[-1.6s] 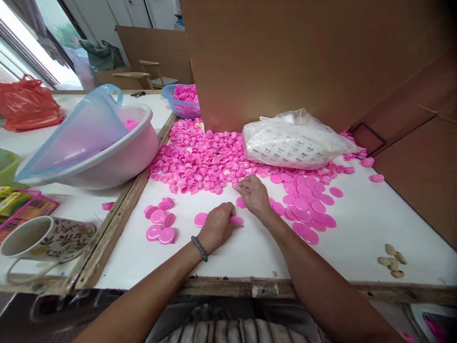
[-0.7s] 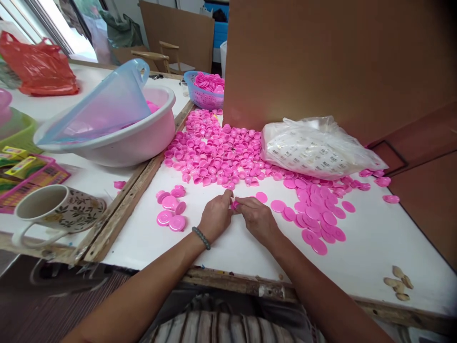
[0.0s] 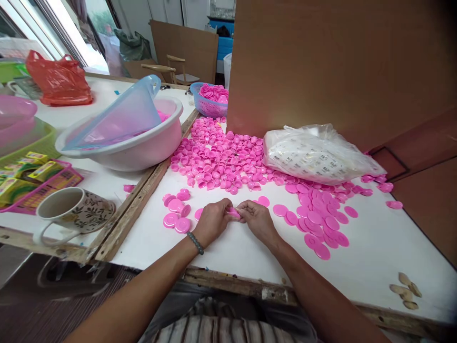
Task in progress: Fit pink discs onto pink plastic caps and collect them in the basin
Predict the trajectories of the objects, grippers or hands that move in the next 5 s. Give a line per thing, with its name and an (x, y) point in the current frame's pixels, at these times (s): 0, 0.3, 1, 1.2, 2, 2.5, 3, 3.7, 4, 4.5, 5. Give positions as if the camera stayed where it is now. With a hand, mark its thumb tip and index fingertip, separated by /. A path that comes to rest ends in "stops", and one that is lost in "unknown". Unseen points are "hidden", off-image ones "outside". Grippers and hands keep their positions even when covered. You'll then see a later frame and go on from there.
pink plastic disc: (233, 213) (242, 212) (243, 212) (243, 213) (239, 215) (240, 215) (242, 220) (244, 226) (244, 221) (222, 212) (210, 209)
left hand: (233, 215)/(232, 208) (243, 209)/(235, 209) (244, 211)/(236, 205) (245, 212)/(234, 205) (244, 218)/(232, 213) (241, 218)/(230, 213) (242, 213)/(233, 213) (247, 218)/(234, 218) (246, 216)/(234, 217) (214, 205)/(212, 205) (252, 215)/(249, 204)
right hand: (240, 208)/(237, 211) (246, 209)/(239, 202) (239, 214)/(236, 208) (239, 216)/(238, 209) (238, 220)/(235, 213) (237, 220)/(235, 213) (240, 220)/(249, 223) (238, 224)/(254, 228) (234, 225)/(251, 229) (254, 207)/(257, 207) (260, 196)/(253, 195)

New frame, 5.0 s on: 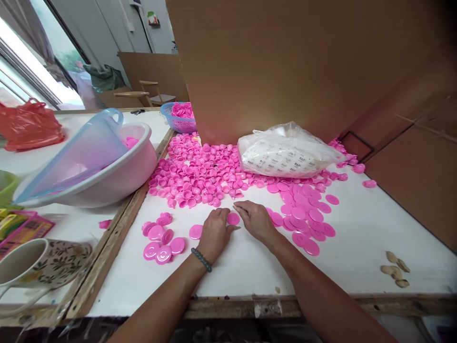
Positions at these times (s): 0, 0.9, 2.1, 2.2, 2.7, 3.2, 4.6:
pink plastic disc: (233, 218) (226, 220) (221, 220) (221, 220) (230, 225) (230, 224) (228, 230)
left hand: (237, 225)/(232, 215) (226, 226)/(228, 216) (226, 225)/(223, 213) (227, 225)/(224, 214) (232, 221)/(222, 218) (232, 220)/(222, 221) (231, 224)/(222, 223)
right hand: (241, 205)/(235, 204) (240, 213)/(234, 207) (233, 221)/(227, 229) (231, 221)/(227, 228) (230, 226)/(227, 223) (227, 228)/(230, 225) (231, 229)/(231, 227)

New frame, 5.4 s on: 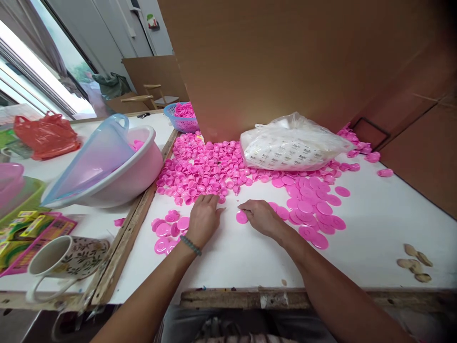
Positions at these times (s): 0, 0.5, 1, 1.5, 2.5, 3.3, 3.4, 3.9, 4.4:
pink plastic disc: (210, 229) (196, 231) stops
pink plastic disc: (242, 217) (243, 217) (237, 218) (235, 219) (238, 220) (241, 226) (240, 225) (245, 230) (199, 243)
pink plastic disc: hidden hidden (271, 208) (271, 208) (271, 208) (271, 208) (271, 208) (260, 213) (249, 219)
left hand: (220, 210)/(219, 202) (239, 201)/(236, 202) (238, 223)/(236, 211) (237, 224)/(237, 212) (240, 216)/(230, 215) (242, 223)/(233, 222) (242, 223)/(233, 223) (246, 232)/(246, 220) (194, 209)/(187, 206)
right hand: (249, 212)/(239, 215) (241, 205)/(240, 206) (247, 216)/(247, 225) (245, 219)/(242, 226) (233, 225)/(238, 222) (240, 237)/(233, 222) (239, 237)/(233, 222) (253, 208)/(255, 203) (249, 212)/(247, 221)

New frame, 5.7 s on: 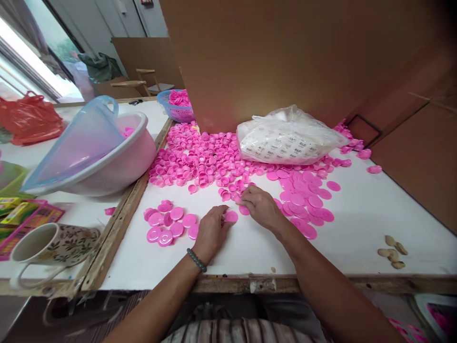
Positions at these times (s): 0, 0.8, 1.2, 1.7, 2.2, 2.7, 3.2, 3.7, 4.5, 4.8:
pink plastic disc: (231, 217) (228, 216) (226, 215) (232, 214) (236, 215) (233, 213) (235, 219) (234, 217) (234, 223) (202, 212)
left hand: (231, 221)/(230, 210) (225, 222)/(227, 204) (232, 220)/(228, 205) (231, 210)/(226, 211) (233, 209)/(229, 210) (239, 214)/(228, 212) (238, 220)/(230, 213) (238, 221)/(227, 213) (237, 216)/(227, 214) (199, 206)/(196, 207)
right hand: (243, 201)/(244, 210) (229, 219)/(228, 229) (236, 212)/(232, 219) (237, 209)/(230, 208) (232, 220)/(235, 219) (232, 221)/(235, 218) (231, 228)/(234, 219) (232, 224)/(231, 219) (235, 218)/(238, 210) (237, 210)/(235, 206)

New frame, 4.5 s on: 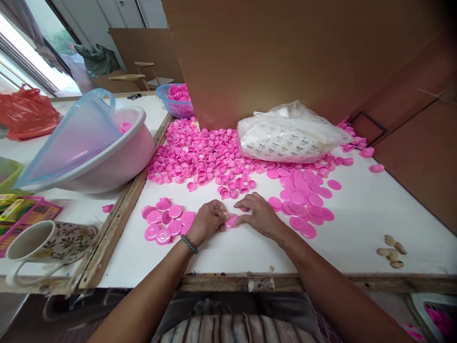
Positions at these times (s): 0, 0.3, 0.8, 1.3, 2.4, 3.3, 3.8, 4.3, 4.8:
pink plastic disc: (232, 221) (200, 210) (188, 208) stops
pink plastic disc: hidden (239, 208) (238, 210) (241, 212) (234, 210) (233, 214) stops
left hand: (235, 215)/(225, 213) (196, 204)/(193, 205) (241, 218)/(239, 208) (243, 219)/(239, 205) (235, 216)/(234, 202) (232, 209)/(227, 210) (234, 209)/(225, 210) (236, 215)/(228, 210) (237, 216)/(228, 214)
right hand: (233, 216)/(236, 208) (235, 208)/(233, 204) (238, 197)/(233, 193) (248, 203)/(243, 197) (241, 212)/(241, 220) (233, 216)/(230, 208) (232, 217)/(233, 213) (232, 219)/(232, 216) (231, 226)/(232, 216)

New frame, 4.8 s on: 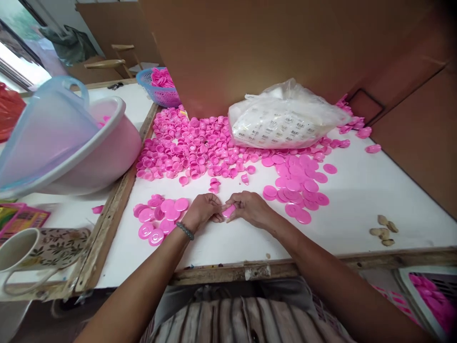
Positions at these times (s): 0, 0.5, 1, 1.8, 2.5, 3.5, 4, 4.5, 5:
pink plastic disc: (229, 211) (199, 218) (181, 220) (181, 220) (181, 220) (181, 220) (181, 220) (181, 220) hidden
pink plastic disc: (269, 192) (269, 191) (237, 210) (228, 202) (223, 202) (225, 210) (223, 206) (223, 207) (212, 216)
left hand: (232, 209)/(223, 207) (197, 213)/(193, 212) (228, 208)/(222, 203) (229, 208)/(227, 200) (226, 209)/(225, 195) (229, 204)/(219, 205) (225, 203)/(217, 204) (226, 200)/(217, 204) (209, 210)/(207, 209)
right hand: (227, 219)/(227, 209) (256, 192)/(265, 191) (242, 183)/(247, 186) (238, 199)/(235, 206) (233, 203)/(231, 211) (227, 213)/(227, 207) (225, 209)/(223, 205) (226, 210)/(227, 213) (265, 185)/(273, 187)

